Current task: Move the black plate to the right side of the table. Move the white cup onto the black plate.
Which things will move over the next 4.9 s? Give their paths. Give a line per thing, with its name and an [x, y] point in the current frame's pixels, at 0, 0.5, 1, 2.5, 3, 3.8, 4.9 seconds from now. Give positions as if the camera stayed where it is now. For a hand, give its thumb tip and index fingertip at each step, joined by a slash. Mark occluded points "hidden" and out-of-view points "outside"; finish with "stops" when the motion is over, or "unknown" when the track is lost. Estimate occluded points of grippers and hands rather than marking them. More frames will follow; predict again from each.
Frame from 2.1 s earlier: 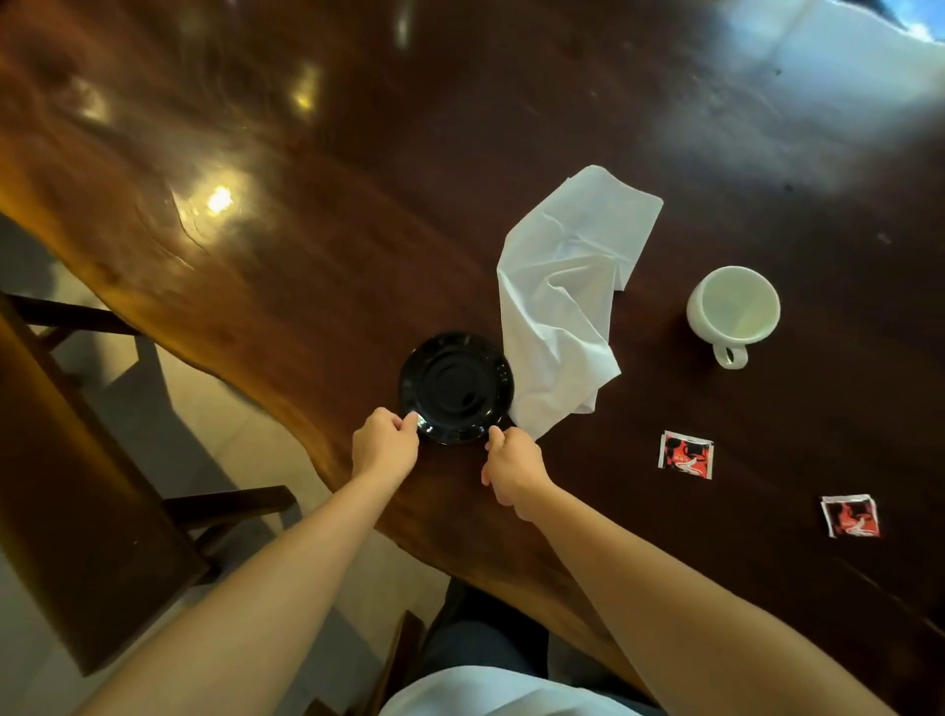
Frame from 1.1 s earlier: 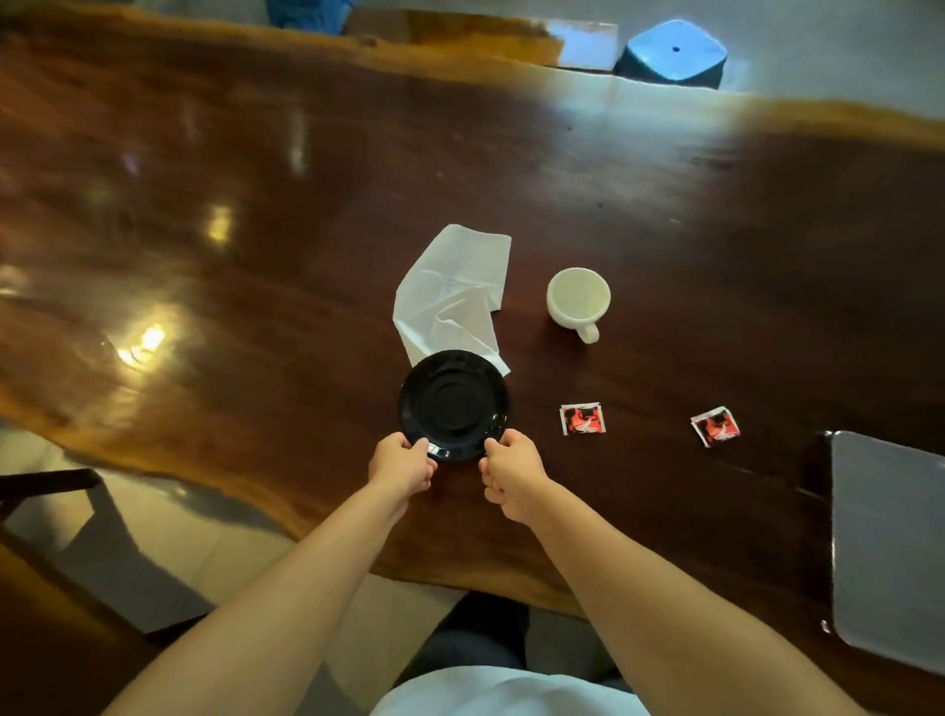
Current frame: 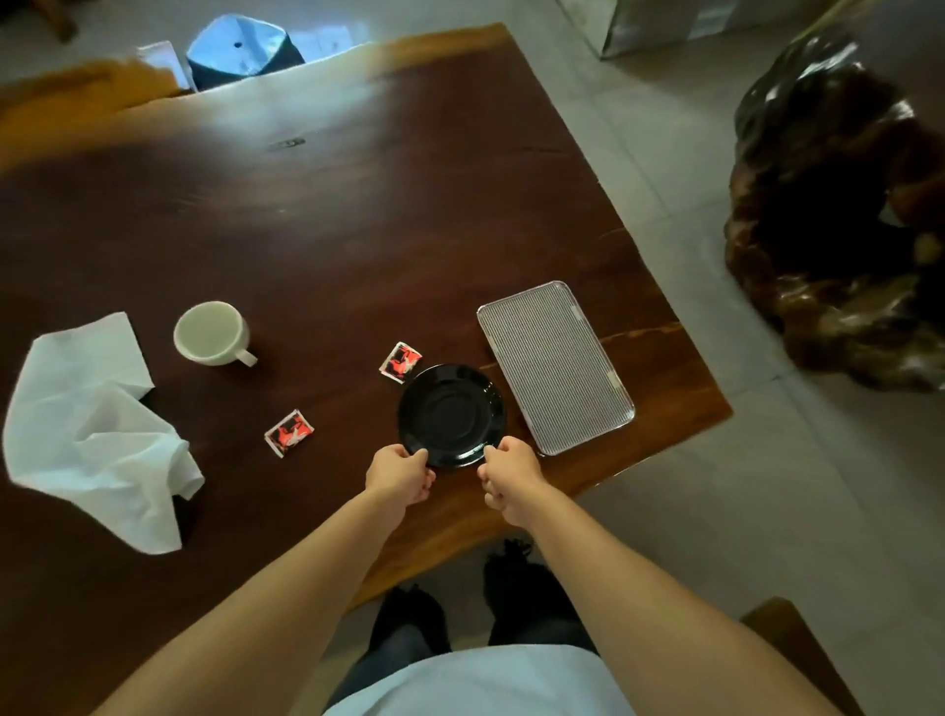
left hand: [421, 452]/[423, 462] [441, 454]/[446, 463] [442, 457]/[446, 468] [410, 429]/[404, 429] [346, 469]/[342, 469] [243, 440]/[248, 439] [221, 368]/[179, 349]
right hand: [491, 452]/[486, 453] [510, 441]/[502, 448] [506, 445]/[504, 451] [468, 396]/[472, 406] [415, 420]/[412, 416] [318, 387]/[309, 381] [242, 349]/[232, 299]

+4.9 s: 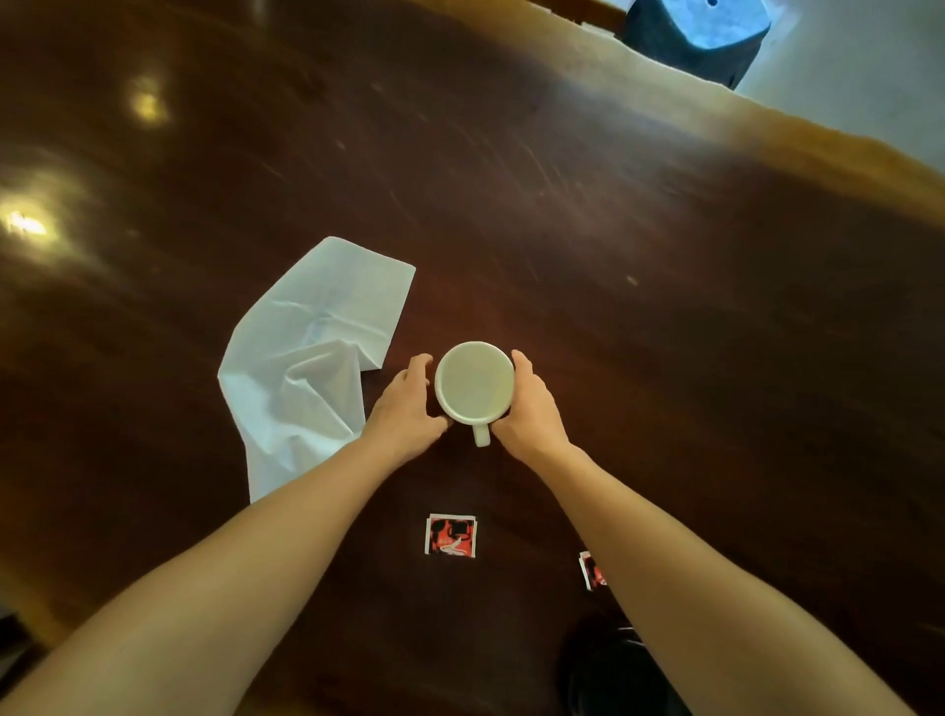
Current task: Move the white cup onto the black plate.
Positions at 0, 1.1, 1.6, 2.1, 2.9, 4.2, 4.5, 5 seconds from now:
white cup: [474, 385] [537, 504] [640, 666] outside outside [643, 715] outside outside
left hand: [451, 421]/[431, 359] [540, 549]/[536, 464] [625, 710]/[639, 618] outside/[674, 686] outside/[656, 701] outside/[627, 654] outside/[611, 665] outside
right hand: [484, 417]/[515, 350] [514, 530]/[563, 474] [603, 681]/[667, 620] outside/[687, 701] outside/[676, 706] outside/[691, 684] outside/[710, 700] outside

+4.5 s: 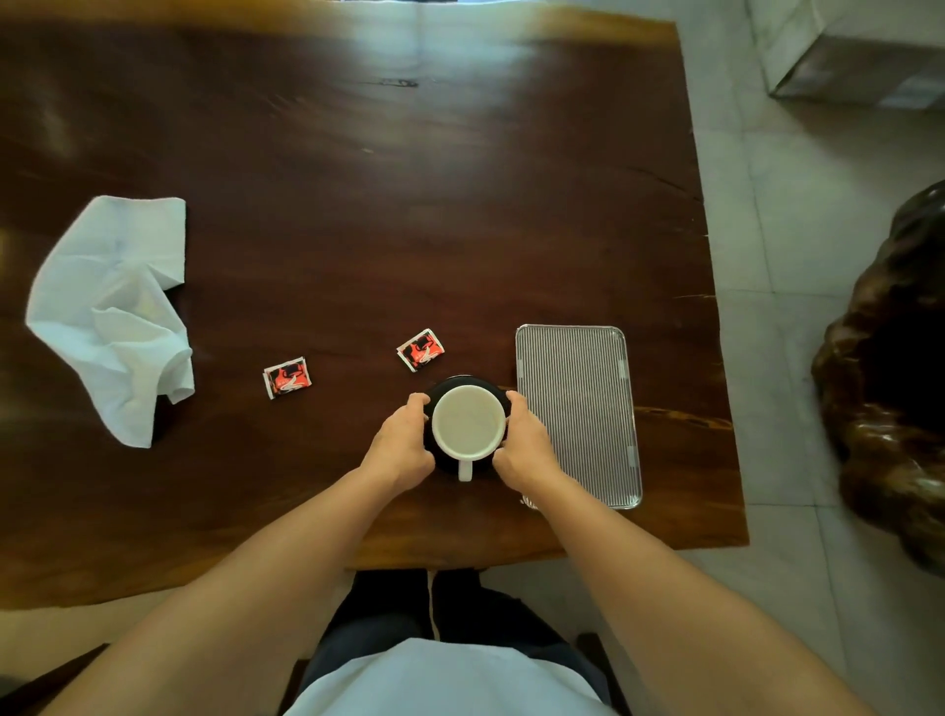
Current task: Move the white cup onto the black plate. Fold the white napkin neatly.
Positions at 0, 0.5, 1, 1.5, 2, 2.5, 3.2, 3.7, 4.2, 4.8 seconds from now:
white cloth napkin: [118, 310] [118, 310] [118, 310] [118, 310] [118, 310] [118, 310] [117, 314] [52, 290] [66, 226] outside
left hand: [422, 457]/[427, 398] [415, 447]/[414, 436] [311, 473]/[308, 475] [171, 449]/[174, 451] [102, 430]/[108, 433] [155, 385]/[132, 361] [144, 404]/[133, 391] [9, 332]/[19, 326] outside outside
right hand: [496, 448]/[510, 391] [479, 426]/[482, 420] [380, 443]/[391, 444] [246, 432]/[255, 433] [185, 411]/[196, 391] [172, 384]/[151, 356] [152, 383]/[159, 382] [83, 319]/[58, 312] [127, 179]/[120, 179] [207, 136]/[205, 141]

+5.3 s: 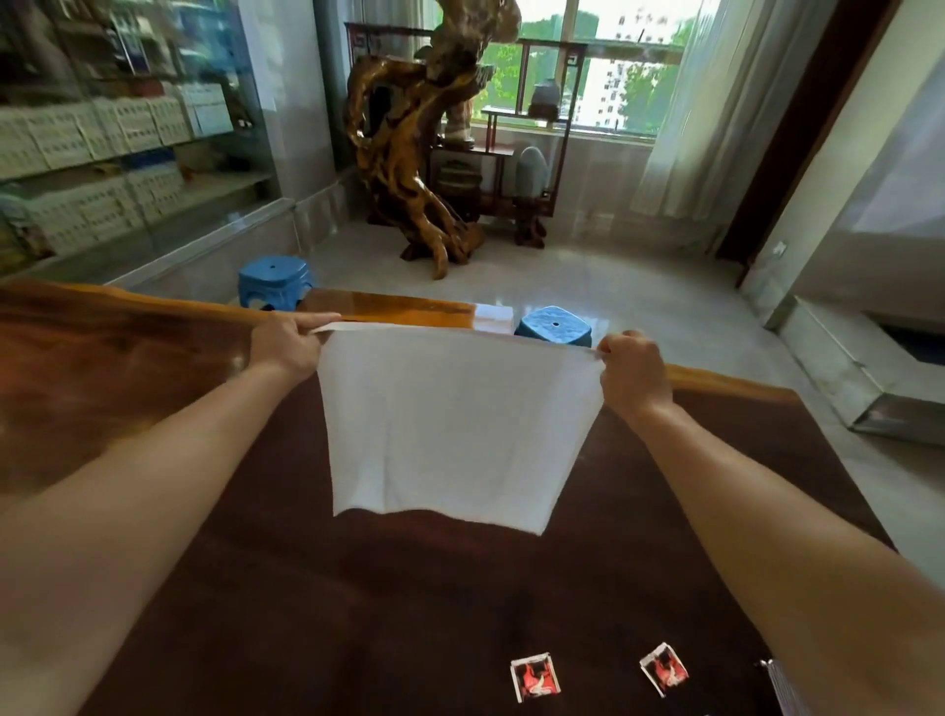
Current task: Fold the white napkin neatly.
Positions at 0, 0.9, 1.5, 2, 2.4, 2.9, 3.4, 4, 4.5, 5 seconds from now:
white cloth napkin: [450, 425] [437, 581] [436, 589] [431, 578] [437, 580] [440, 577] [440, 567] stops
left hand: [335, 332]/[337, 316] [288, 663]/[316, 651] [312, 563]/[316, 568] [323, 535]/[326, 550] [331, 527]/[332, 546] [334, 525]/[328, 542] [373, 604]/[366, 560] [374, 603]/[364, 559] [365, 567]/[361, 523] [372, 555]/[358, 520]
right hand: [620, 363]/[603, 355] [598, 641]/[579, 648] [555, 548]/[555, 549] [529, 507]/[532, 515] [532, 505]/[535, 516] [534, 499]/[537, 512] [374, 590]/[380, 553] [520, 570]/[534, 539] [353, 554]/[363, 524] [490, 531]/[502, 503]

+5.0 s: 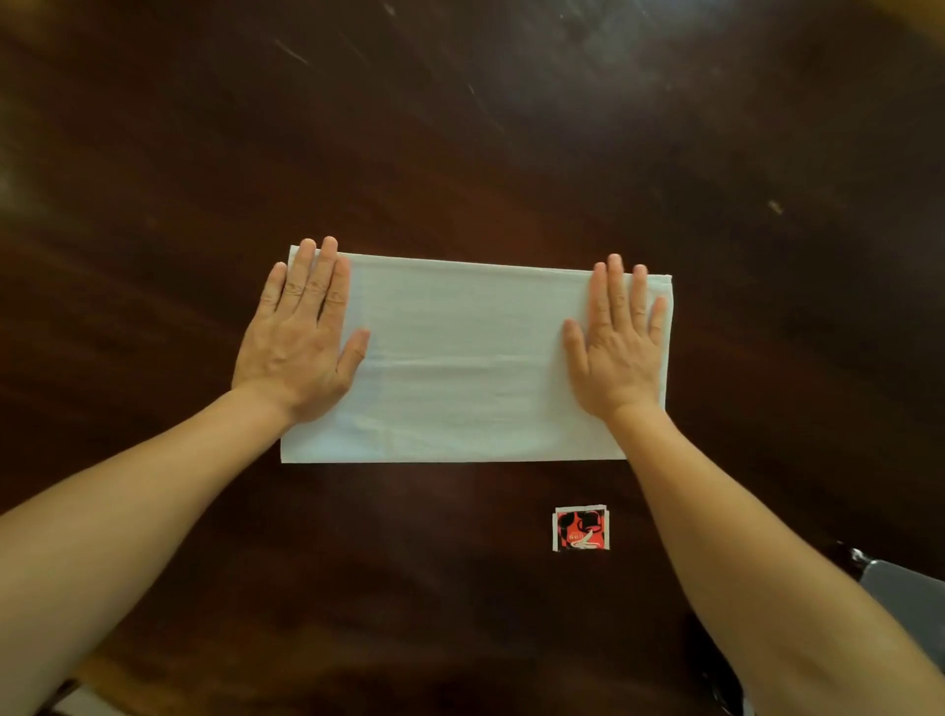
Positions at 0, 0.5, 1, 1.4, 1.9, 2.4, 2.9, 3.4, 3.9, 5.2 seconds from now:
white cloth napkin: [472, 362] [472, 362] [471, 366] [480, 367] [504, 377] [485, 360] [486, 354] [484, 349] [504, 356] [373, 462]
left hand: [364, 327]/[337, 254] [364, 325]/[334, 252] [359, 395]/[298, 332] [366, 410]/[312, 376] [433, 328]/[470, 293] [433, 294]/[460, 268] [448, 288]/[457, 275] [446, 278]/[450, 268] [487, 252]/[493, 233] [225, 488]/[227, 490]
right hand: [573, 320]/[606, 271] [598, 317]/[630, 266] [567, 275]/[583, 210] [536, 364]/[579, 319] [521, 440]/[556, 410] [524, 423]/[547, 412] [531, 411]/[544, 411] [533, 418]/[538, 412] [612, 419]/[608, 414] [425, 593]/[419, 574]

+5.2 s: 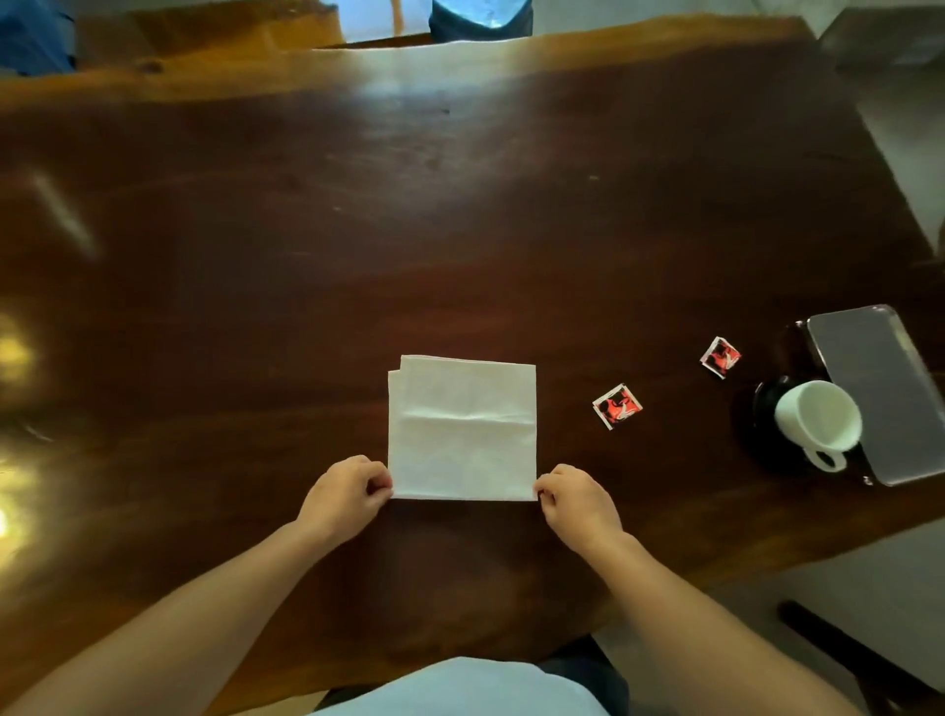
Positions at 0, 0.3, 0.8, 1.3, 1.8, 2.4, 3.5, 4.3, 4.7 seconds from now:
white cloth napkin: [464, 428] [462, 426] [469, 431] [482, 447] [477, 480] [466, 439] stops
left hand: [389, 489]/[391, 490] [409, 398]/[400, 375] [441, 394]/[427, 340] [410, 477]/[405, 487] [412, 579]/[421, 564] [404, 387]/[406, 392] [442, 443]/[424, 403] [408, 460]/[402, 429] [407, 450]/[399, 436]
right hand: [543, 488]/[534, 486] [520, 411]/[523, 391] [515, 384]/[519, 384] [532, 469]/[534, 466] [560, 556]/[564, 549] [519, 375]/[517, 383] [447, 448]/[452, 407] [517, 446]/[514, 419] [517, 440]/[516, 428]

